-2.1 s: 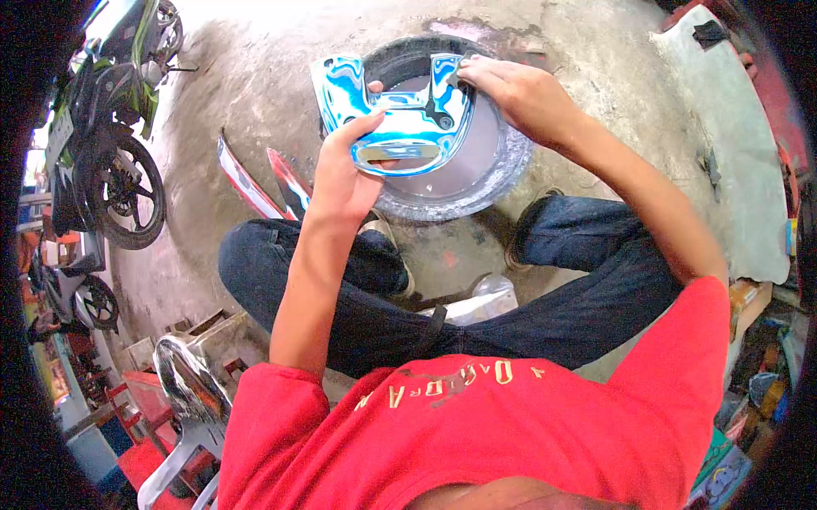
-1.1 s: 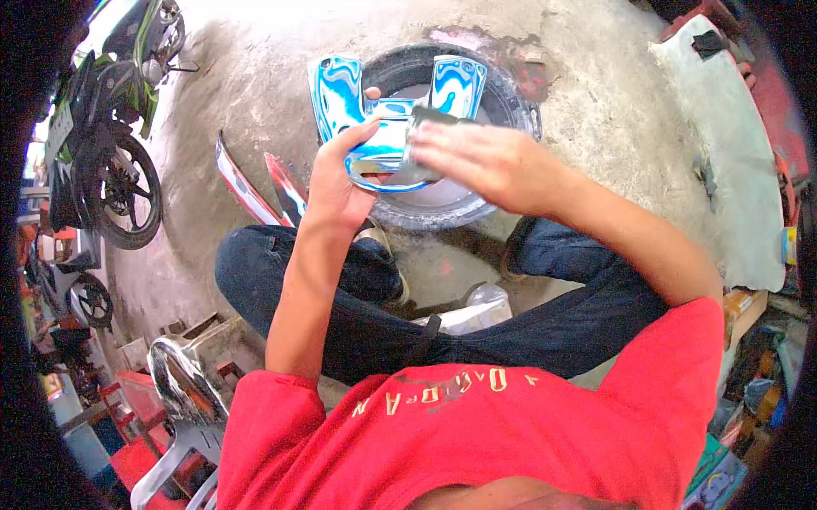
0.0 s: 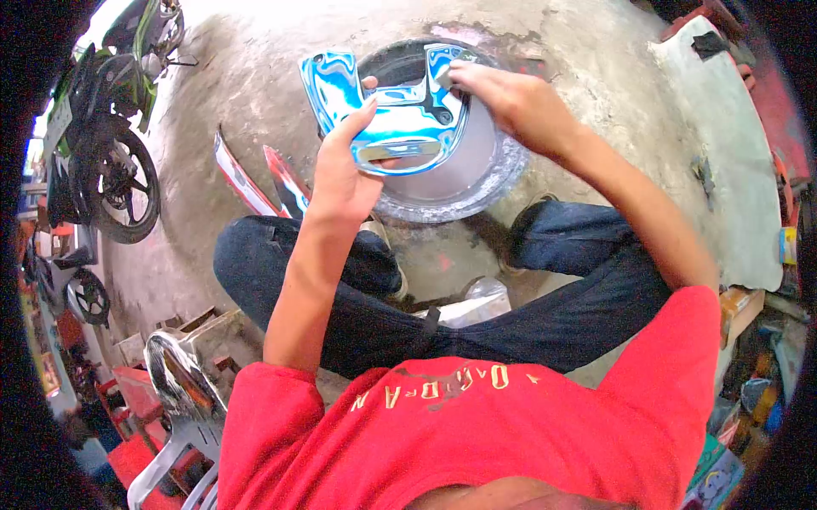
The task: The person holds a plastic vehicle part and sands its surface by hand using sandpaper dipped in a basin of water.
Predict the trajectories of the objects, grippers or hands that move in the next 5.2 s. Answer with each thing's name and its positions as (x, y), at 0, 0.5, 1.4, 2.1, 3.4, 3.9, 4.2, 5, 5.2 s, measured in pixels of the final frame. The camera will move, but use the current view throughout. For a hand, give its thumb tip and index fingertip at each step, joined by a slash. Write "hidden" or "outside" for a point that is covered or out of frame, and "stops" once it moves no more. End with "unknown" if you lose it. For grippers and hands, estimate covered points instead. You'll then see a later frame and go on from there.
blue and white U-shaped plastic vehicle part: (398, 121) (385, 106) (357, 98) (389, 75) (397, 101) (411, 102) (413, 95) (415, 117) (411, 83)
dark gray piece of sandpaper: (452, 76) (495, 81) (453, 161) (482, 45) (424, 118) (442, 77) (452, 56) (431, 110) (427, 64)
left hand: (372, 102)/(375, 82) (347, 86)/(362, 71) (325, 83)/(339, 73) (337, 53)/(360, 51) (361, 76)/(377, 69) (355, 76)/(391, 68) (355, 70)/(392, 54) (354, 65)/(401, 65) (356, 59)/(422, 50)
right hand: (474, 108)/(447, 83) (495, 71)/(489, 75) (445, 163)/(456, 156) (467, 51)/(482, 34) (463, 137)/(426, 110) (451, 104)/(433, 66) (449, 95)/(432, 64) (464, 134)/(415, 93) (458, 108)/(422, 55)

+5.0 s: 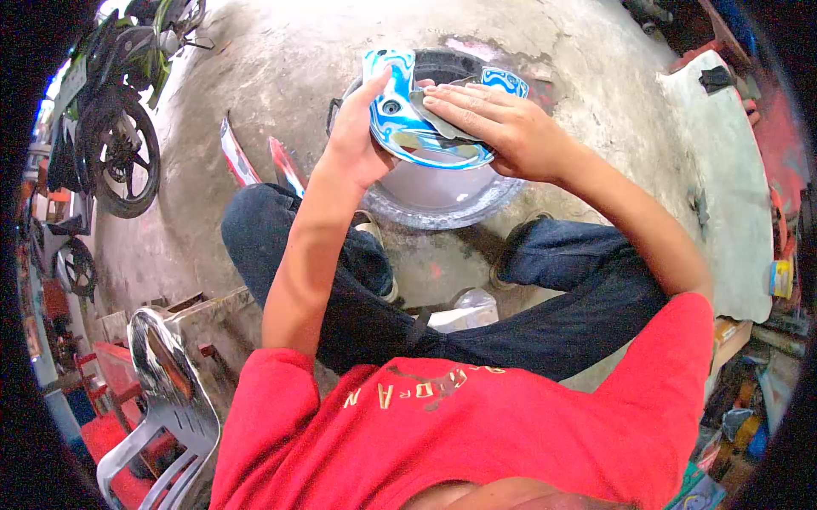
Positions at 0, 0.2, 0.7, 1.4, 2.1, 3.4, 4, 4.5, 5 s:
blue and white U-shaped plastic vehicle part: (428, 121) (429, 88) (393, 60) (376, 141) (381, 137) (368, 136) (364, 140) stops
dark gray piece of sandpaper: (444, 116) (446, 72) (458, 53) (449, 107) (413, 160) (408, 143) (400, 178) (437, 99) (422, 104)
left hand: (376, 65)/(419, 70) (381, 58)/(443, 58) (354, 44)/(408, 23) (344, 138)/(370, 107) (357, 135)/(380, 102) (341, 143)/(363, 104) (337, 149)/(362, 107) (340, 150)/(359, 103) (347, 154)/(359, 108)
right hand: (472, 142)/(432, 98) (469, 117)/(442, 62) (460, 100)/(453, 37) (459, 138)/(445, 104) (438, 188)/(402, 155) (441, 175)/(416, 137) (429, 203)/(394, 174) (462, 127)/(436, 96) (453, 127)/(424, 99)

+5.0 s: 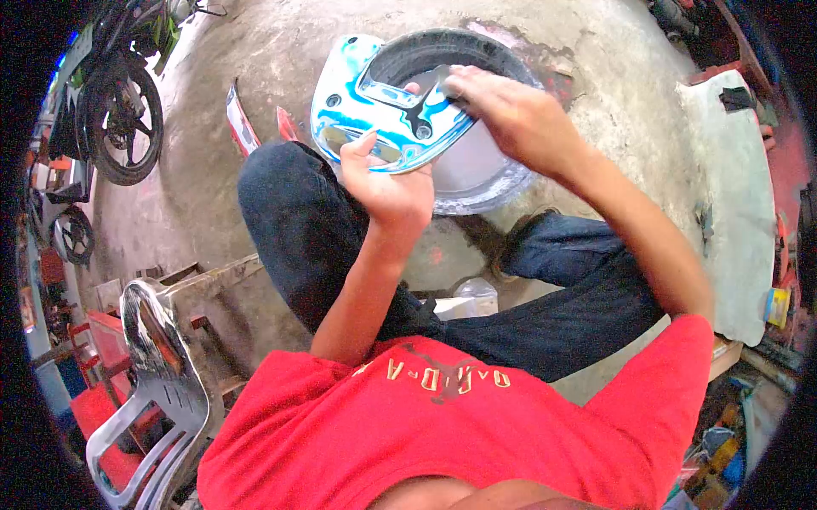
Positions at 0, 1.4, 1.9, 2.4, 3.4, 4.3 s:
dark gray piece of sandpaper: (448, 84) (412, 167) (452, 84) (412, 168) (502, 78) (471, 116)
left hand: (363, 130)/(379, 81) (367, 144)/(377, 81) (367, 140)/(378, 79) (361, 136)/(383, 79) (364, 134)/(381, 77) (381, 133)/(390, 81)
right hand: (478, 112)/(451, 79) (448, 193)/(405, 163) (476, 130)/(452, 90) (449, 197)/(413, 163) (525, 75)/(516, 63) (483, 134)/(463, 110)

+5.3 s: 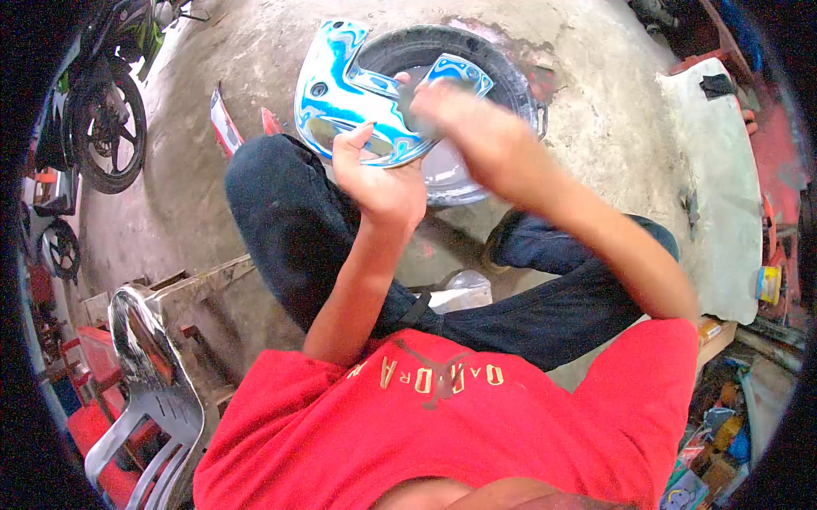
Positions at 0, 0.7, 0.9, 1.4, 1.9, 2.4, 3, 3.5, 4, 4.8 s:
blue and white U-shaped plastic vehicle part: (365, 102) (365, 105) (368, 106) (359, 103) (366, 101) (348, 104) (361, 109) (373, 105) (373, 103) (353, 103)
dark gray piece of sandpaper: (419, 110) (413, 103) (426, 93) (408, 142) (439, 94) (400, 140) (439, 105) (472, 56) (460, 61) (526, 65)
left hand: (364, 121)/(361, 69) (348, 116)/(367, 71) (343, 116)/(360, 72) (339, 118)/(357, 71) (342, 117)/(360, 69) (331, 123)/(345, 68) (344, 132)/(351, 74) (349, 126)/(369, 74) (356, 136)/(369, 76) (349, 117)/(344, 75)
right hand: (457, 129)/(429, 97) (450, 130)/(422, 93) (455, 120)/(428, 84) (436, 172)/(400, 141) (466, 117)/(439, 78) (431, 174)/(397, 136) (469, 138)/(436, 96) (495, 89)/(473, 48) (472, 126)/(446, 84) (522, 63)/(529, 71)

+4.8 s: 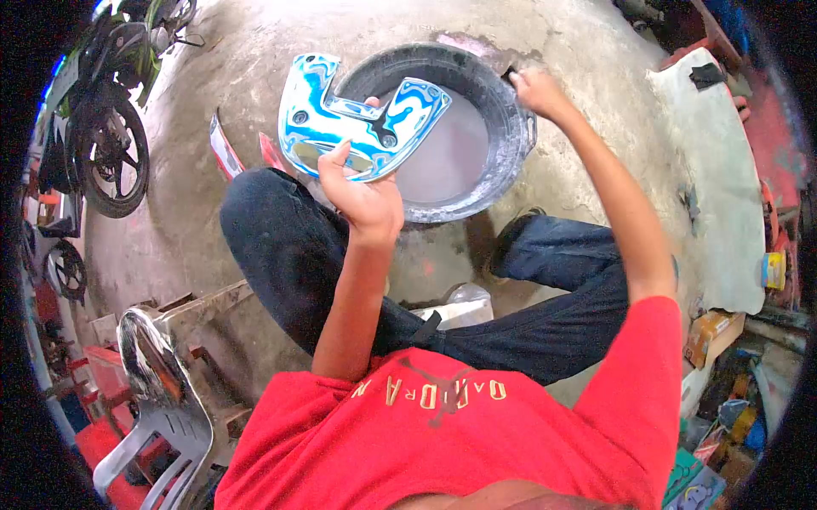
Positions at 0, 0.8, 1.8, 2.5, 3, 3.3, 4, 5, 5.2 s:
blue and white U-shaped plastic vehicle part: (345, 127) (341, 128) (353, 128) (371, 125) (426, 113) (450, 116) (447, 121) (434, 123) (430, 120)
dark gray piece of sandpaper: (512, 76) (450, 107) (403, 136) (438, 80) (498, 46) (455, 42) (489, 42) (444, 61) (452, 62)
left hand: (341, 141)/(335, 101) (335, 139)/(331, 100) (350, 145)/(348, 98) (358, 129)/(372, 99) (423, 111)/(417, 95) (423, 94)/(432, 85) (421, 101)/(426, 92) (405, 103)/(413, 93) (405, 105)/(414, 93)
right hand: (508, 76)/(516, 82) (436, 105)/(448, 114) (440, 151)/(406, 128) (462, 108)/(443, 79) (504, 44)/(497, 49) (471, 80)/(448, 46) (490, 67)/(469, 40) (459, 84)/(438, 55) (464, 81)/(440, 53)

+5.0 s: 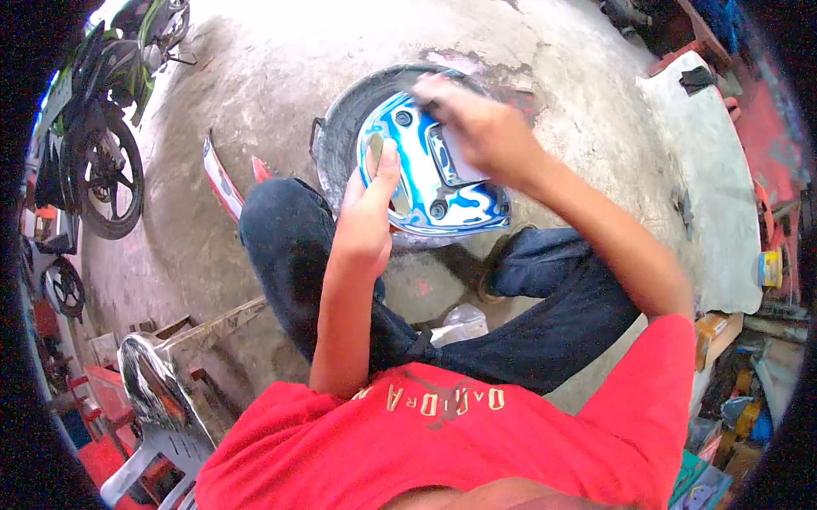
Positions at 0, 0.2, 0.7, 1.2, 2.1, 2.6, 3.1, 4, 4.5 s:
dark gray piece of sandpaper: (428, 96) (436, 95) (399, 132) (421, 103) (425, 101) (425, 92) (391, 126) (431, 80) (404, 108)
left hand: (388, 144)/(396, 130) (388, 147)/(398, 130) (365, 142)/(388, 127) (368, 138)/(395, 124) (375, 142)/(397, 126) (362, 142)/(389, 121) (353, 141)/(385, 118) (364, 142)/(402, 122) (364, 142)/(390, 120)
right hand: (443, 119)/(421, 89) (449, 114)/(424, 86) (437, 150)/(402, 122) (451, 141)/(418, 106) (452, 127)/(427, 96) (447, 120)/(422, 91) (430, 162)/(399, 128) (444, 117)/(432, 84) (437, 136)/(409, 110)

